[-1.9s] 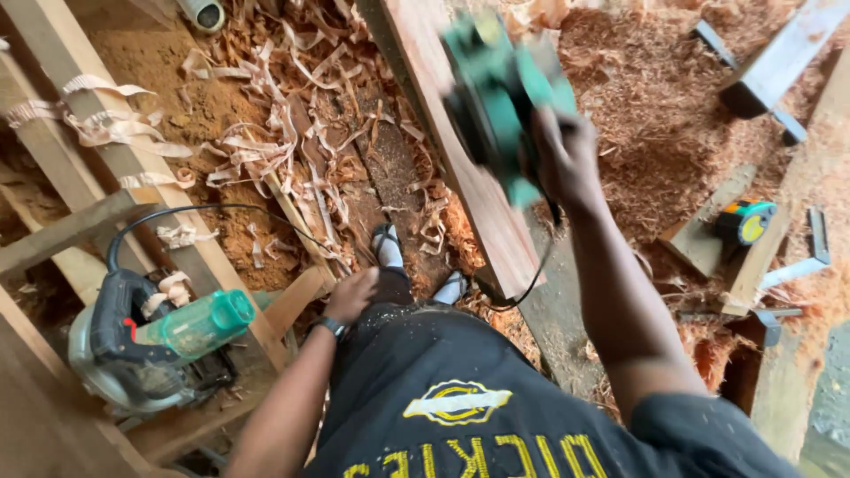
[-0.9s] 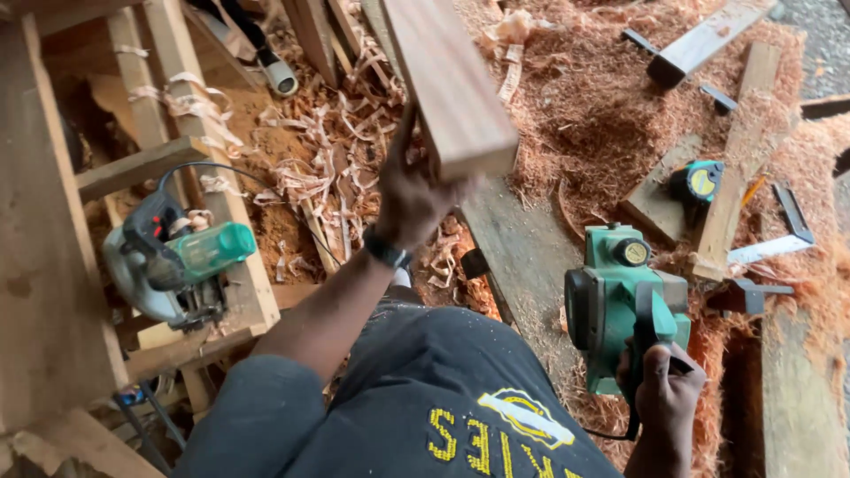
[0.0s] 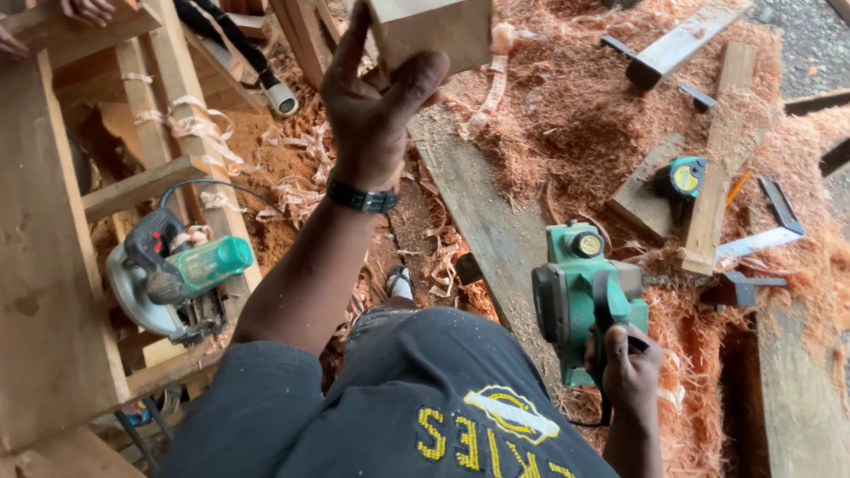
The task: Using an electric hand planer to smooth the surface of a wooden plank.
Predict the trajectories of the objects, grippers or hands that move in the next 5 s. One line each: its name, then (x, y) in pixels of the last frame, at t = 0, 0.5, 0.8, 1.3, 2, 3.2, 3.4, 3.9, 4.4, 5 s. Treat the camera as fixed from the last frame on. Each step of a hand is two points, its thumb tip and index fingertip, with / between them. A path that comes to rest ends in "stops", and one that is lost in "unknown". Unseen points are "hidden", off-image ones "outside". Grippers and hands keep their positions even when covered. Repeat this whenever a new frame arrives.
green electric hand planer: (590, 303) (583, 303) (578, 295) (496, 243) (422, 73) (449, 159) (475, 236) (472, 260) (428, 156) (372, 14)
long reddish wooden plank: (432, 27) (390, 16) (451, 112) (426, 127) (401, 83) stops
black power cord: (587, 424) (561, 418) (564, 416) (314, 222) (477, 224) (469, 274) (489, 334) (454, 325) (443, 265) (437, 177)
left hand: (435, 70)/outside (421, 71)/(393, 23) (478, 239)/(432, 180) (445, 271)/(429, 220) (382, 270)/(374, 247) (360, 290)/(355, 274) (366, 305)/(359, 290) (366, 307)/(361, 295) (353, 287)/(350, 279) (336, 287)/(329, 281)
right hand: (618, 325)/(593, 338) (599, 324)/(584, 347) (591, 324)/(578, 345) (503, 259)/(503, 283) (423, 71)/(425, 100) (458, 156)/(457, 186) (486, 253)/(484, 277) (482, 290)/(480, 307) (435, 170)/(433, 196) outside/(378, 27)

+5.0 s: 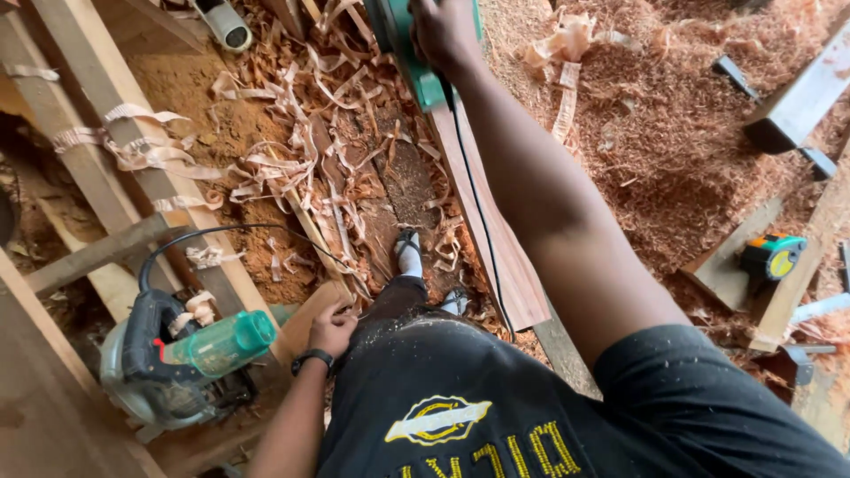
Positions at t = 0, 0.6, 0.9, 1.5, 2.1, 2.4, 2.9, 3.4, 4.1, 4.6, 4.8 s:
green electric hand planer: (414, 29) (520, 217) (557, 333) (533, 257) (454, 41) (437, 46) (582, 323) (658, 433) (642, 420) stops
long reddish wooden plank: (481, 206) (481, 206) (481, 206) (481, 206) (481, 206) (481, 206) (481, 206) (493, 298) (368, 346) (475, 330) (493, 288)
black power cord: (483, 226) (529, 339) (558, 412) (534, 357) (513, 238) (508, 227) (578, 439) (325, 326) outside outside outside
left hand: (357, 316)/(345, 303) (373, 322)/(362, 305) (405, 320)/(394, 299) (390, 309)/(380, 293) (360, 307)/(357, 300) (360, 311)/(351, 303) (473, 272)/(473, 277) (498, 343)/(468, 296) outside/(398, 441) outside/(471, 443) (564, 427)/(445, 360)
right hand: outside/(421, 45) (519, 222)/(517, 255) (569, 367)/(563, 384) (543, 280)/(539, 303) (457, 15)/(469, 64) (448, 4)/(450, 41) (598, 348)/(594, 369) (670, 472)/(651, 467) (640, 450)/(634, 463) (647, 446)/(638, 464) (650, 447)/(639, 465)

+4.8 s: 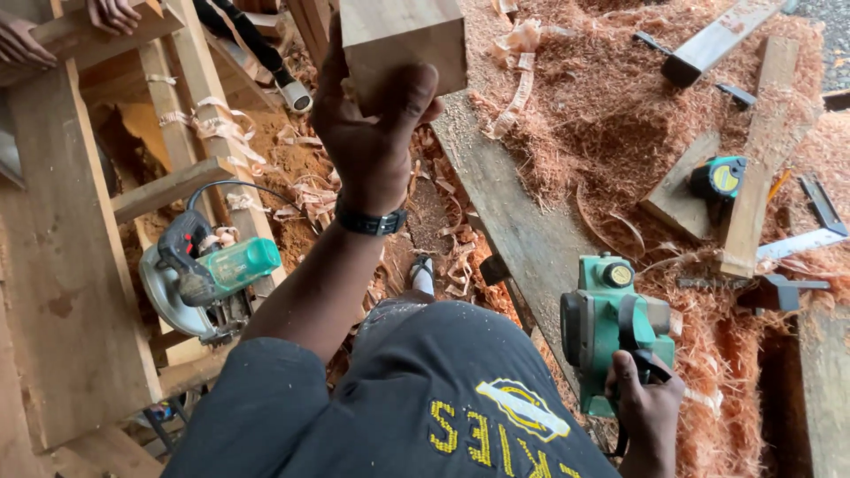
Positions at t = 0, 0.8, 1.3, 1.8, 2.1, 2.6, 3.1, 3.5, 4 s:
green electric hand planer: (616, 329) (624, 332) (573, 293) (530, 253) (516, 217) (471, 100) outside outside outside
long reddish wooden plank: (401, 42) (478, 86) (466, 186) (458, 139) stops
black power cord: (611, 449) (623, 453) (584, 399) (547, 347) (519, 305) (511, 228) (488, 177) (473, 145) (413, 50)
left hand: (427, 78)/(345, 14) (525, 166)/(462, 78) (501, 272)/(467, 228) (424, 294)/(414, 268) (408, 300)/(398, 285) (400, 270)/(391, 263) (394, 244)/(388, 239) (445, 114)/(453, 124) (421, 122)/(433, 133)
right hand: (620, 350)/(616, 380) (640, 353)/(621, 364) (588, 328)/(584, 349) (544, 283)/(540, 301) (531, 240)/(526, 263) (480, 107)/(477, 136) outside/(429, 7) outside outside

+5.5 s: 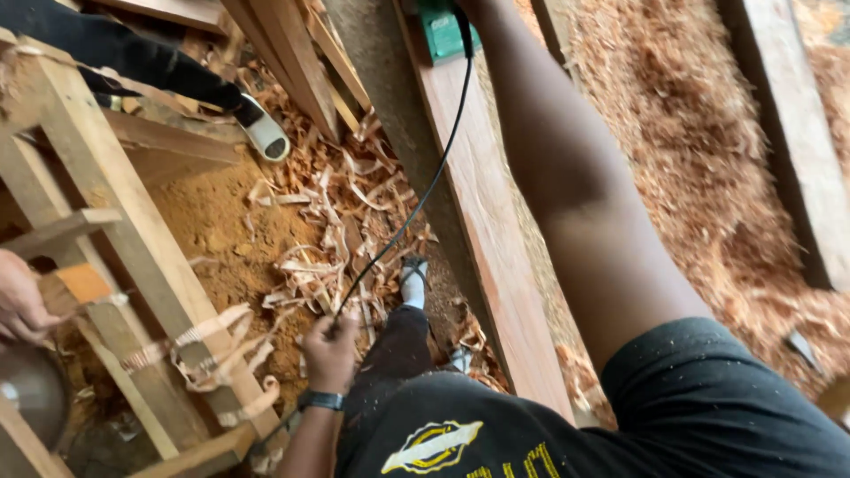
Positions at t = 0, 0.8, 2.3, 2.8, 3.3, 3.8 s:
green electric hand planer: (445, 27) (601, 462) outside (582, 440) (556, 343) (506, 168)
black power cord: (412, 215) outside (466, 473) (473, 466) (471, 441) (459, 378)
left hand: (351, 316)/(345, 338) (425, 424)/(416, 422) (427, 460)/(418, 448) (445, 446)/(436, 436) (418, 413)/(411, 413) (399, 366)/(393, 364)
right hand: outside/(432, 49) outside outside (593, 449)/(582, 476) (564, 335)/(569, 368) (513, 140)/(524, 195)

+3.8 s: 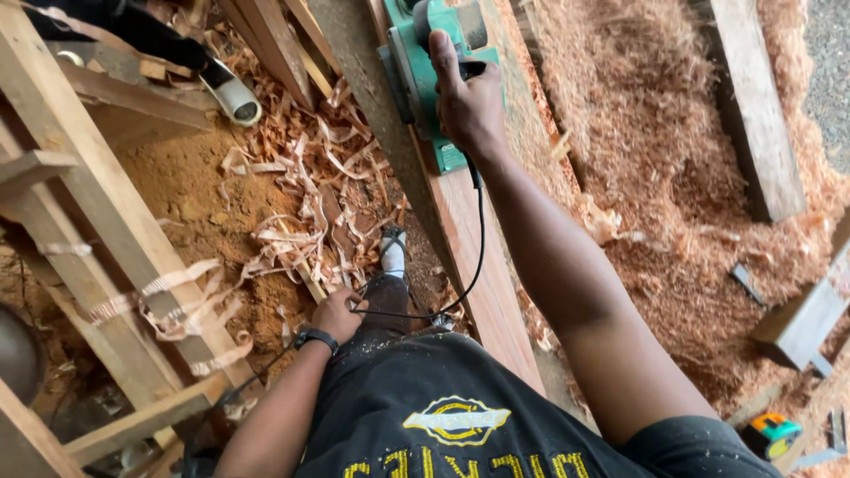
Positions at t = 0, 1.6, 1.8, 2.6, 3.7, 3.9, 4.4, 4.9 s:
green electric hand planer: (436, 66) hidden hidden outside (537, 454) (531, 427) (502, 338) (459, 196)
black power cord: (425, 316) (376, 170) (399, 206) (453, 435) (438, 424) (442, 414) (449, 412) (436, 369)
left hand: (367, 306)/(361, 305) (351, 296)/(336, 302) (345, 322)/(337, 324) (427, 417)/(429, 396) (399, 408)/(393, 391) (394, 400)/(388, 384) (387, 394)/(378, 378) (374, 378)/(369, 365)

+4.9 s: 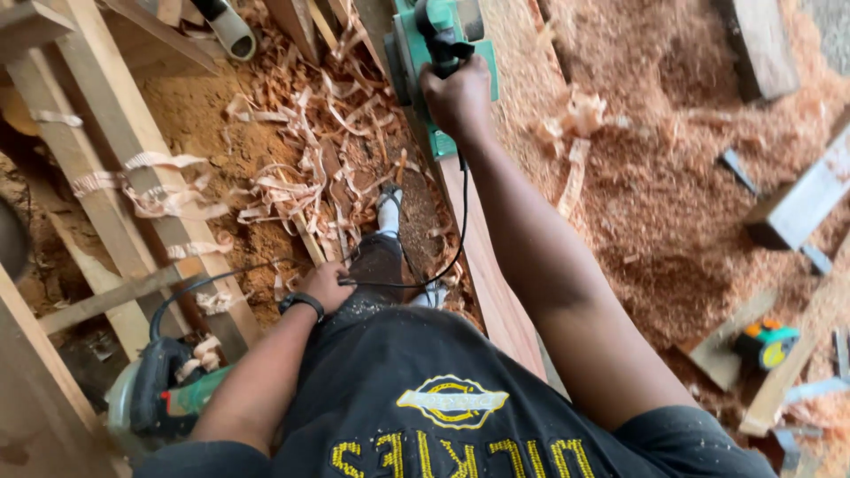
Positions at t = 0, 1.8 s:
green electric hand planer: (438, 56) outside
black power cord: (418, 284) (345, 15)
left hand: (354, 285)/(350, 276) (323, 171)/(315, 173)
right hand: (426, 66)/(451, 65) outside

